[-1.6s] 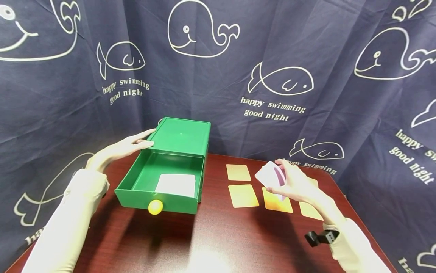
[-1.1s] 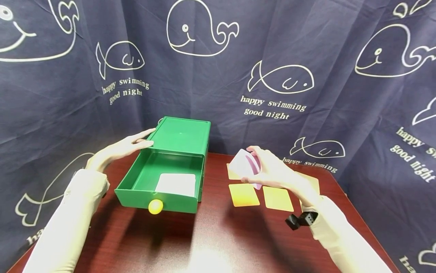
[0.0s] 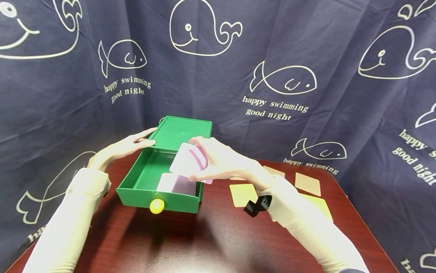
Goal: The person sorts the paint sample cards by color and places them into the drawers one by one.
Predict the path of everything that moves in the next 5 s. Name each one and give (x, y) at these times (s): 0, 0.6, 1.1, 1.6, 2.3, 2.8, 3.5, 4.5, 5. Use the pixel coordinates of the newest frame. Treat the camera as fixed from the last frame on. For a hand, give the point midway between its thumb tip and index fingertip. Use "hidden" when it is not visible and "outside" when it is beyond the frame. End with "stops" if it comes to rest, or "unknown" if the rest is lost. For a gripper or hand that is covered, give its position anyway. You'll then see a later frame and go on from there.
light purple paint sample card: (187, 162) (173, 183) (177, 181) (177, 181) (177, 181) (177, 181) (177, 181) (177, 181) hidden
green drawer with yellow knob: (163, 182) (163, 182) (163, 182) (163, 182) (163, 182) (163, 180) (166, 175) (172, 164) (174, 161)
right hand: (194, 161) (174, 170) (158, 216) (149, 236) (146, 215) (147, 213) (151, 201) (163, 178) (166, 171)

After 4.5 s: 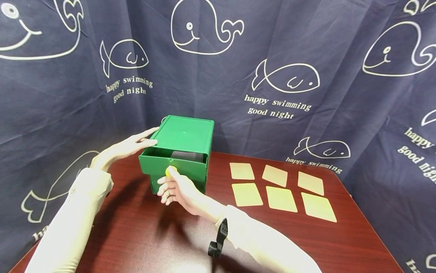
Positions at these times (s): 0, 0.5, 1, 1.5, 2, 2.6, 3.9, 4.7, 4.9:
green drawer with yellow knob: (178, 184) (178, 184) (178, 184) (178, 184) (178, 180) (177, 182) (172, 188) (169, 194) (169, 195)
right hand: (165, 177) (168, 170) (170, 166) (167, 184) (174, 184) (173, 185) (165, 203) (159, 217) (159, 220)

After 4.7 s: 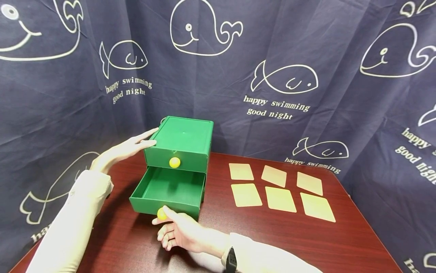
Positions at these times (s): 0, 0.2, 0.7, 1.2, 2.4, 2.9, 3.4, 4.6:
yellow paint sample card: (246, 195) (246, 195) (246, 195) (246, 195) (243, 194) (238, 193) (228, 190) (186, 189)
right hand: (159, 218) (158, 220) (159, 231) (210, 207) (246, 192) (242, 193) (232, 188) (190, 188)

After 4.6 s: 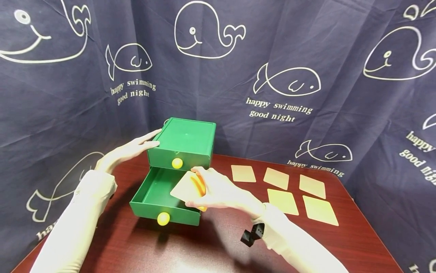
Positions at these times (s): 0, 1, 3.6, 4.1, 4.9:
yellow paint sample card: (188, 190) (182, 198) stops
yellow paint sample card: (283, 202) (283, 202) hidden hidden (267, 193)

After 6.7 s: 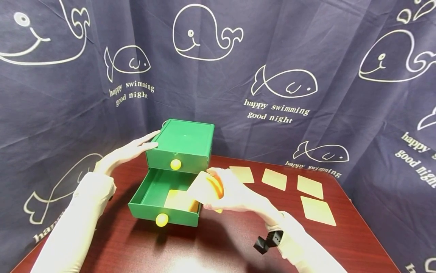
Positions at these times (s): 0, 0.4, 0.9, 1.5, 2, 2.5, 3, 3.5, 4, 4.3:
yellow paint sample card: (204, 190) (190, 190) (179, 190) (182, 201) stops
yellow paint sample card: (318, 211) (318, 211) (318, 211) (318, 211) (318, 211) (314, 209) (314, 209) (306, 201) (287, 188) (271, 184)
right hand: (210, 189) (195, 189) (184, 192) (235, 184) (302, 183) (319, 205) (320, 206) (313, 202) (292, 187) (275, 183)

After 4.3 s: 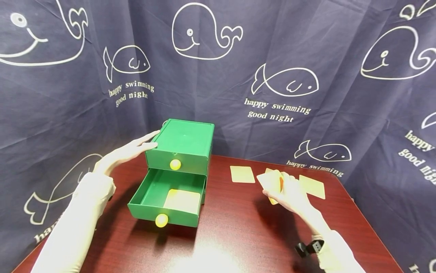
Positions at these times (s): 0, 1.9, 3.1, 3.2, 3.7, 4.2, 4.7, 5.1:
green drawer with yellow knob: (169, 198) (169, 198) (169, 198) (169, 198) (169, 198) (171, 193) (175, 188) (176, 185)
yellow paint sample card: (271, 184) hidden (182, 198) stops

